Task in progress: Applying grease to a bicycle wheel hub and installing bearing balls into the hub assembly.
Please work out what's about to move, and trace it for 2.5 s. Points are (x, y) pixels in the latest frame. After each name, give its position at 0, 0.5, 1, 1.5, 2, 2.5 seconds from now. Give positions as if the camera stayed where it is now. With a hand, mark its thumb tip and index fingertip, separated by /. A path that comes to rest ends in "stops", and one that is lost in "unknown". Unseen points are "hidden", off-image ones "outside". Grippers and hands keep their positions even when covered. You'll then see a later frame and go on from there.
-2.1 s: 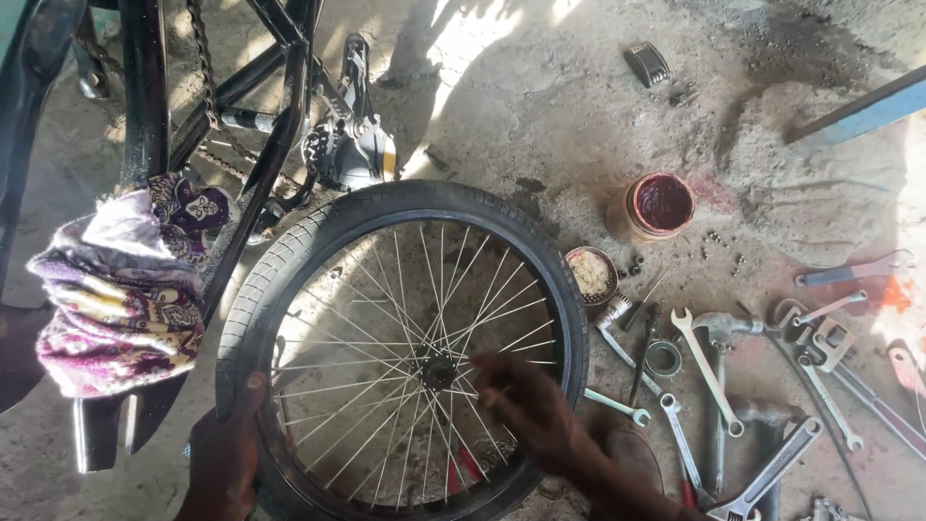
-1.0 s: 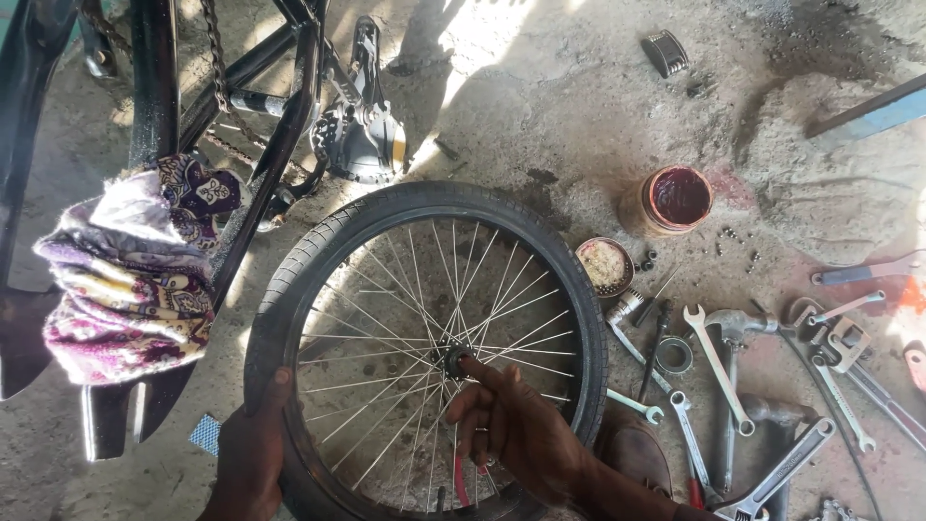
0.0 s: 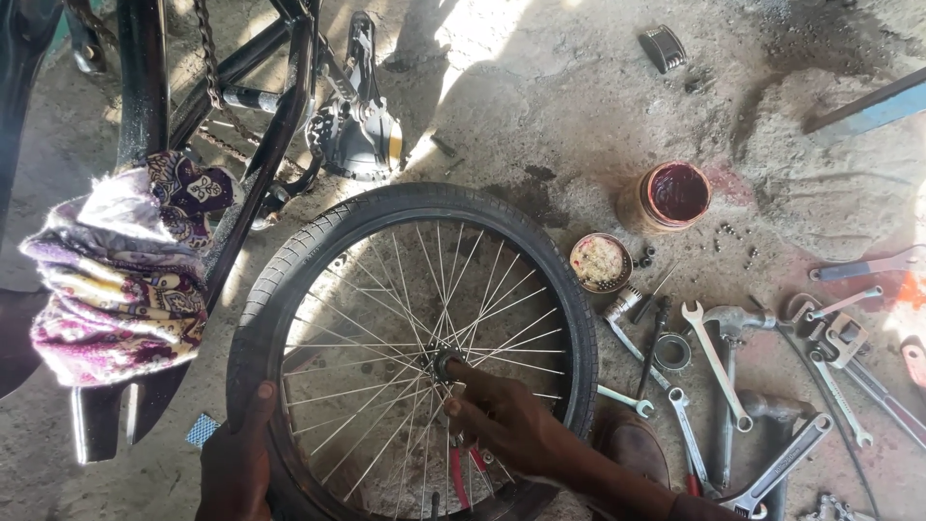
right hand: (449, 404)/(444, 373) (477, 393)/(450, 375) (484, 417)/(458, 379) (468, 399)/(473, 403) (489, 416)/(482, 387) (461, 434)/(454, 387)

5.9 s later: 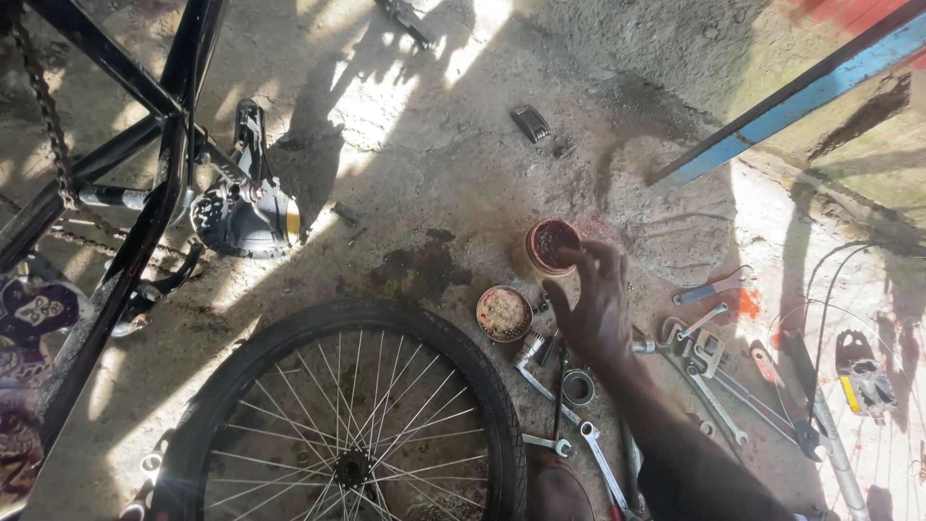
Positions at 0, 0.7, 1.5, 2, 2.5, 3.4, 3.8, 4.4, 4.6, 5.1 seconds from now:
spoked bicycle wheel with black tire: (350, 469) (359, 476) hidden hidden hidden (362, 478) (353, 472) (336, 436) (343, 449) (363, 467)
pinch of greased bearing balls: hidden hidden hidden hidden hidden (399, 474) (391, 468) (422, 421) (389, 469) (372, 475)
left hand: (132, 471)/(115, 483) (177, 471)/(175, 496) unknown
right hand: (544, 278)/(558, 255) (507, 347)/(495, 329) (514, 319)/(511, 307) (505, 329)/(496, 310) (501, 326)/(498, 314) (407, 488)/(406, 479) (403, 477)/(397, 476) (432, 441)/(423, 436) (402, 489)/(395, 476) (388, 512)/(376, 490)

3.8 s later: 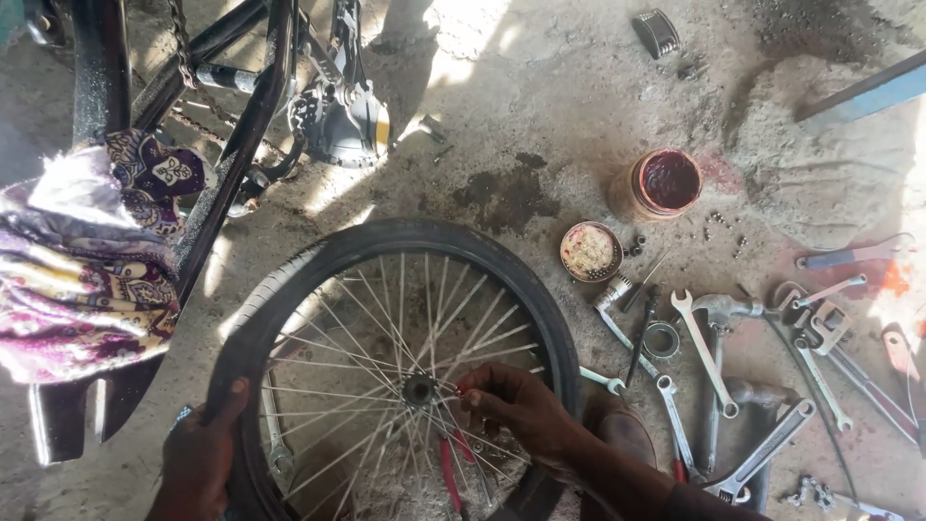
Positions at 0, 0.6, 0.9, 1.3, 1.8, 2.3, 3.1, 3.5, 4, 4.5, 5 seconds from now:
spoked bicycle wheel with black tire: (414, 388) (396, 354) (404, 366) (421, 386) stops
pinch of greased bearing balls: (457, 388) (492, 348) (455, 389) (439, 390) (444, 390) hidden hidden hidden hidden hidden hidden
left hand: (235, 387)/(248, 414) (183, 432)/(212, 443) (202, 423)/(223, 421) (214, 412)/(234, 429) (222, 408)/(243, 421) (218, 406)/(242, 422) (221, 408)/(238, 427) (219, 404)/(247, 432) (218, 402)/(249, 427) (223, 402)/(250, 430) (221, 406)/(234, 429)
right hand: (468, 398)/(462, 397) (501, 370)/(492, 363) (467, 409)/(460, 397) (452, 427)/(441, 405) (455, 428)/(443, 398) (450, 440)/(432, 399) (433, 441)/(423, 399) (442, 437)/(427, 392) (457, 434)/(434, 400) (443, 451)/(430, 391) (443, 444)/(431, 396)

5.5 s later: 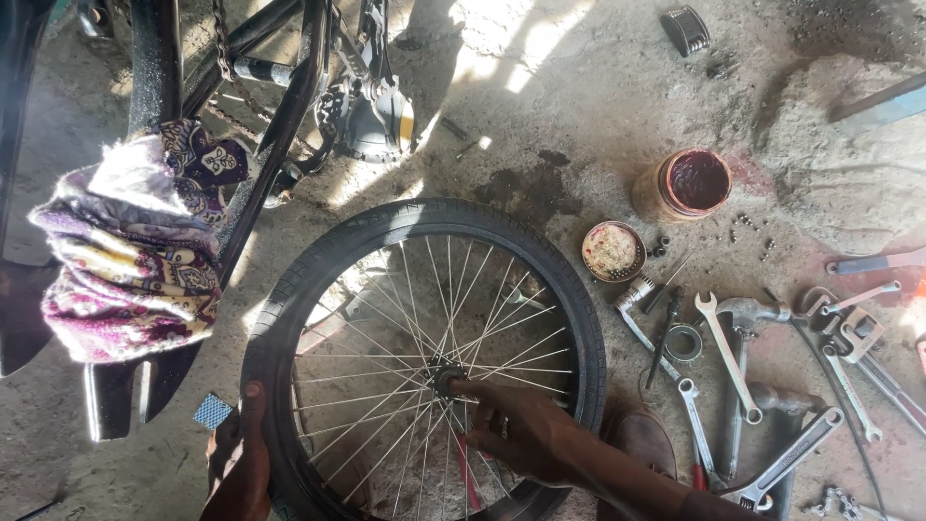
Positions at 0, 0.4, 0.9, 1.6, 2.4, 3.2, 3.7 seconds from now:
left hand: (249, 392)/(262, 416) (247, 390)/(275, 422) (251, 388)/(279, 419) (245, 386)/(277, 419) (255, 394)/(278, 432) (275, 405)/(287, 428) (280, 419)/(276, 420)
right hand: (473, 445)/(454, 389) (465, 439)/(451, 395) (470, 443)/(453, 387) (480, 440)/(458, 371) (477, 465)/(455, 410) (458, 459)/(443, 392) (467, 452)/(436, 394)

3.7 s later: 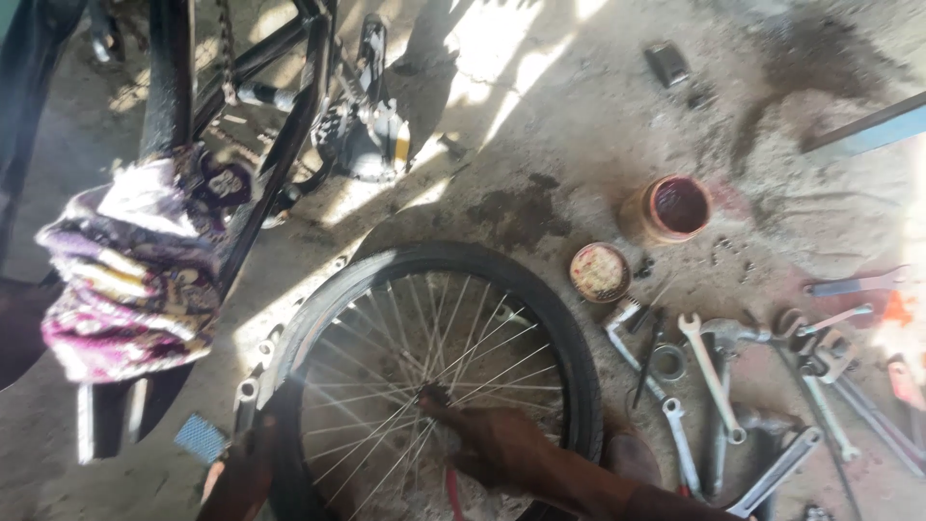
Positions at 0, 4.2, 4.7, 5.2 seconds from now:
right hand: (459, 463)/(429, 405) (575, 298)/(581, 280) (587, 285)/(592, 272) (552, 335)/(548, 326)

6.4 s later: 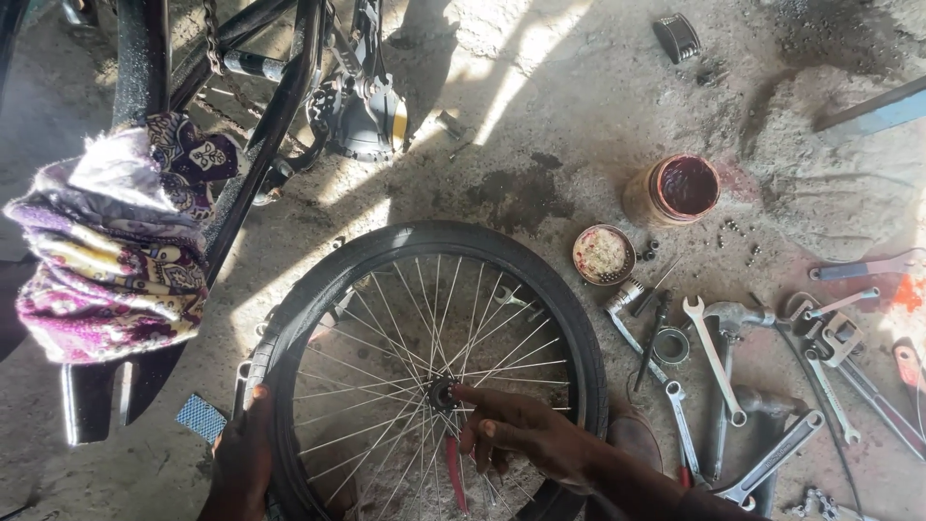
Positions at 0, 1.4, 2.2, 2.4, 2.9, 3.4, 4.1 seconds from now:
left hand: (257, 391)/(275, 416) (255, 396)/(279, 436) (257, 392)/(273, 408) (256, 390)/(277, 413) (257, 393)/(275, 417) (255, 392)/(274, 409) (259, 386)/(288, 421)
right hand: (481, 425)/(453, 391) (463, 441)/(435, 383) (451, 470)/(437, 397) (441, 466)/(436, 396) (445, 482)/(439, 406) (466, 496)/(450, 425) (512, 420)/(498, 361)

